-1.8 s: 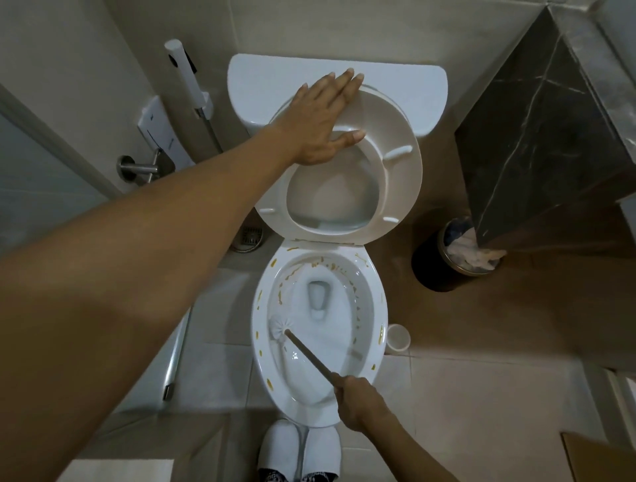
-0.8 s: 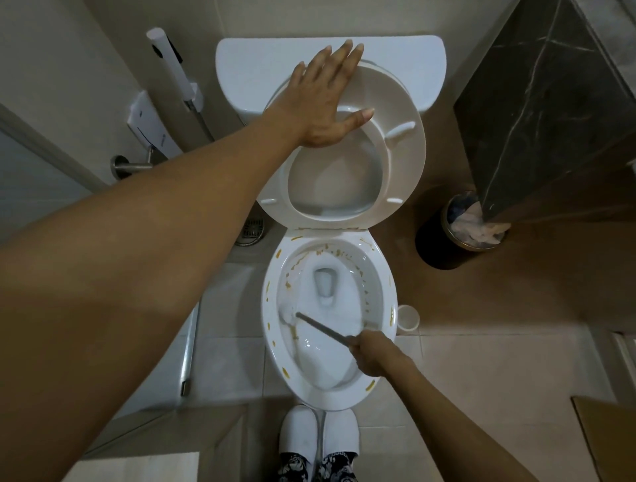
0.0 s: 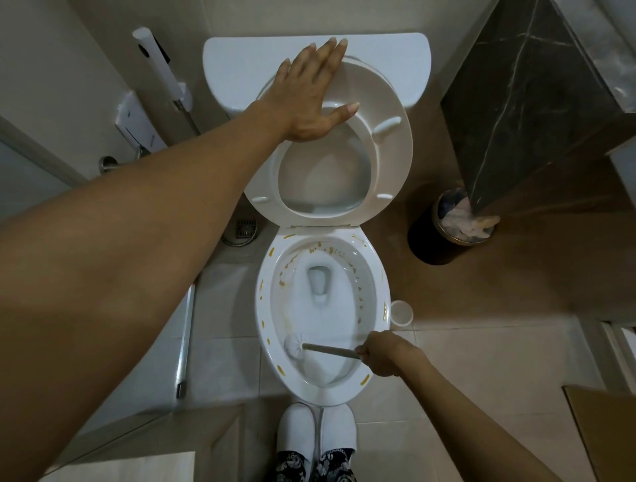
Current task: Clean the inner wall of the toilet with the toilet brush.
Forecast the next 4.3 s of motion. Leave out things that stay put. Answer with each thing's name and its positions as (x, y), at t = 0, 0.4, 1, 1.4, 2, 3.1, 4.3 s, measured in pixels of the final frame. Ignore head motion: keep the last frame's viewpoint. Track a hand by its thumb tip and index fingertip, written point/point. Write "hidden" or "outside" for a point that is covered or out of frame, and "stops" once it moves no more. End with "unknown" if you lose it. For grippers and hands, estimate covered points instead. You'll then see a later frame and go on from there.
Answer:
toilet brush with white bristles and metal handle: (326, 350) (330, 353) (323, 333) (319, 328) (314, 315) (312, 305) (321, 308)
right hand: (363, 351)/(362, 349) (365, 351)/(365, 347) (359, 353)/(356, 356) (354, 348)/(346, 341) (348, 323)/(345, 322) (348, 315)/(345, 315) (351, 323)/(350, 322)

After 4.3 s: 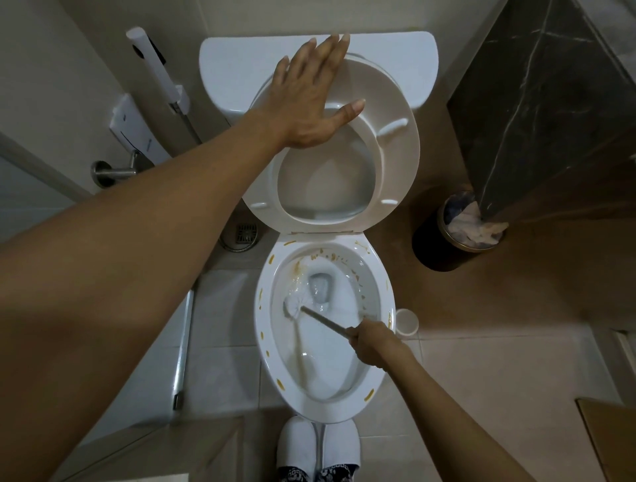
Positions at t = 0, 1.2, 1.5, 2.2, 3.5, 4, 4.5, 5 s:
toilet brush with white bristles and metal handle: (323, 320) (315, 306) (319, 291) (324, 290) (329, 292) (329, 313) (339, 325) (338, 321)
right hand: (354, 337)/(353, 336) (344, 325)/(341, 322) (344, 311)/(343, 307) (349, 321)/(347, 319) (352, 322)/(351, 324) (353, 334)/(356, 334) (362, 345)/(365, 341) (358, 342)/(362, 342)

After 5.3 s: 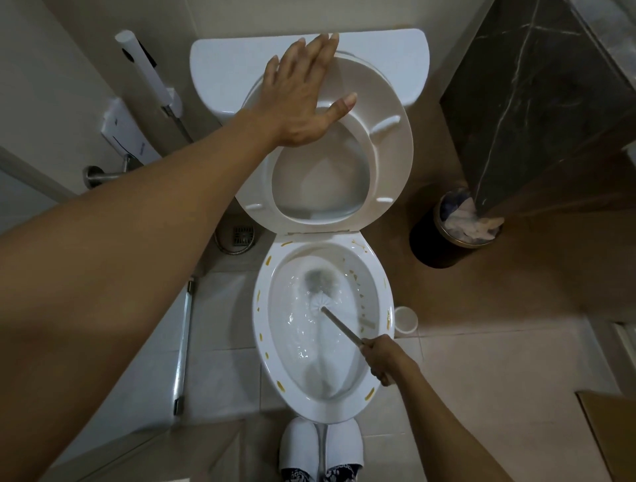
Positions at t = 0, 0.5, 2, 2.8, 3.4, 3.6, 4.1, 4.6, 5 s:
toilet brush with white bristles and metal handle: (340, 325) (335, 363) (362, 298) (327, 288) (319, 325) (320, 322) (354, 289) (367, 286) (370, 306)
right hand: (365, 348)/(360, 353) (378, 357)/(381, 358) (396, 306)/(399, 309) (357, 309)/(357, 308) (359, 324)/(350, 320) (359, 327)/(351, 323) (385, 309)/(387, 308) (399, 308)/(401, 308) (402, 326)/(400, 323)

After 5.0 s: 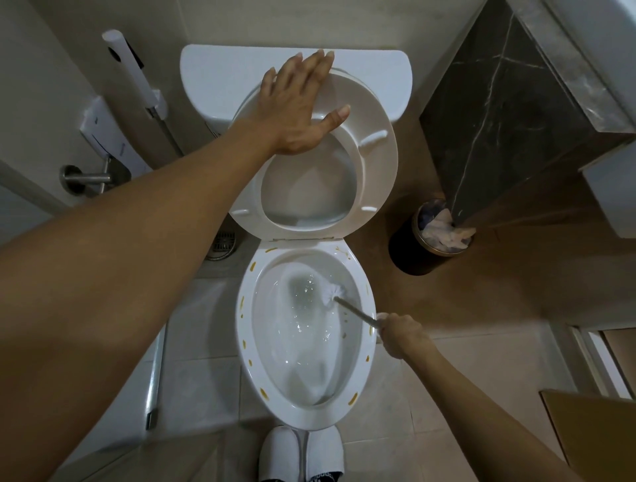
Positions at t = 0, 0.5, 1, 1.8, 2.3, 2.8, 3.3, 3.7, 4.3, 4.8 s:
toilet brush with white bristles and metal handle: (355, 311) (362, 316) (365, 322) (355, 359) (345, 332) (364, 314) (339, 287) (344, 293) (345, 301) (328, 296)
right hand: (386, 330)/(384, 327) (398, 322)/(398, 322) (398, 330)/(398, 328) (387, 340)/(388, 336) (377, 327)/(377, 326) (397, 319)/(394, 313) (366, 309)/(364, 301) (374, 312)/(373, 316) (370, 329)/(365, 321) (352, 325)/(347, 316)

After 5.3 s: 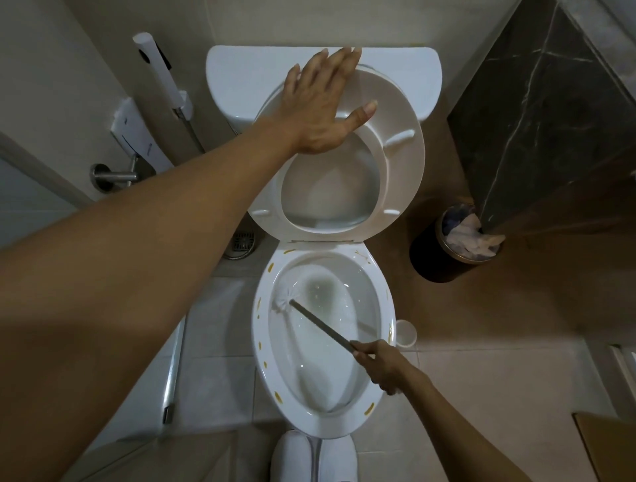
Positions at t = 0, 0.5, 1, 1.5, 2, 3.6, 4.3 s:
toilet brush with white bristles and metal handle: (321, 325) (321, 317) (326, 339) (321, 329) (325, 320) (340, 339) (364, 334)
right hand: (357, 350)/(350, 340) (355, 342)/(349, 337) (368, 353)/(359, 347) (354, 346)/(349, 343) (356, 342)/(353, 339) (365, 361)/(364, 368) (395, 349)/(391, 356)

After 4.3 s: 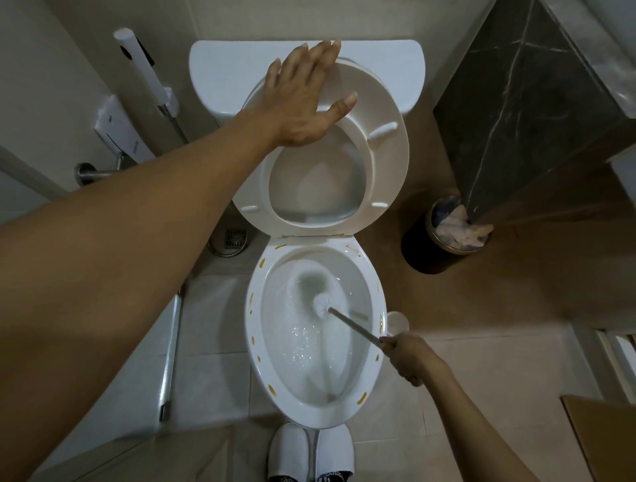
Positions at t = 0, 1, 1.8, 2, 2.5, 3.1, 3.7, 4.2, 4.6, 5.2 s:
toilet brush with white bristles and metal handle: (354, 325) (373, 325) (320, 295) (351, 297) (313, 342) (326, 359) (367, 366) (376, 320) (374, 292) (368, 288)
right hand: (384, 339)/(381, 346) (405, 349)/(401, 349) (348, 320)/(343, 316) (374, 328)/(370, 320) (353, 348)/(346, 343) (366, 350)/(375, 354) (413, 351)/(424, 352) (412, 319)/(416, 325) (406, 300)/(402, 298) (395, 298)/(395, 291)

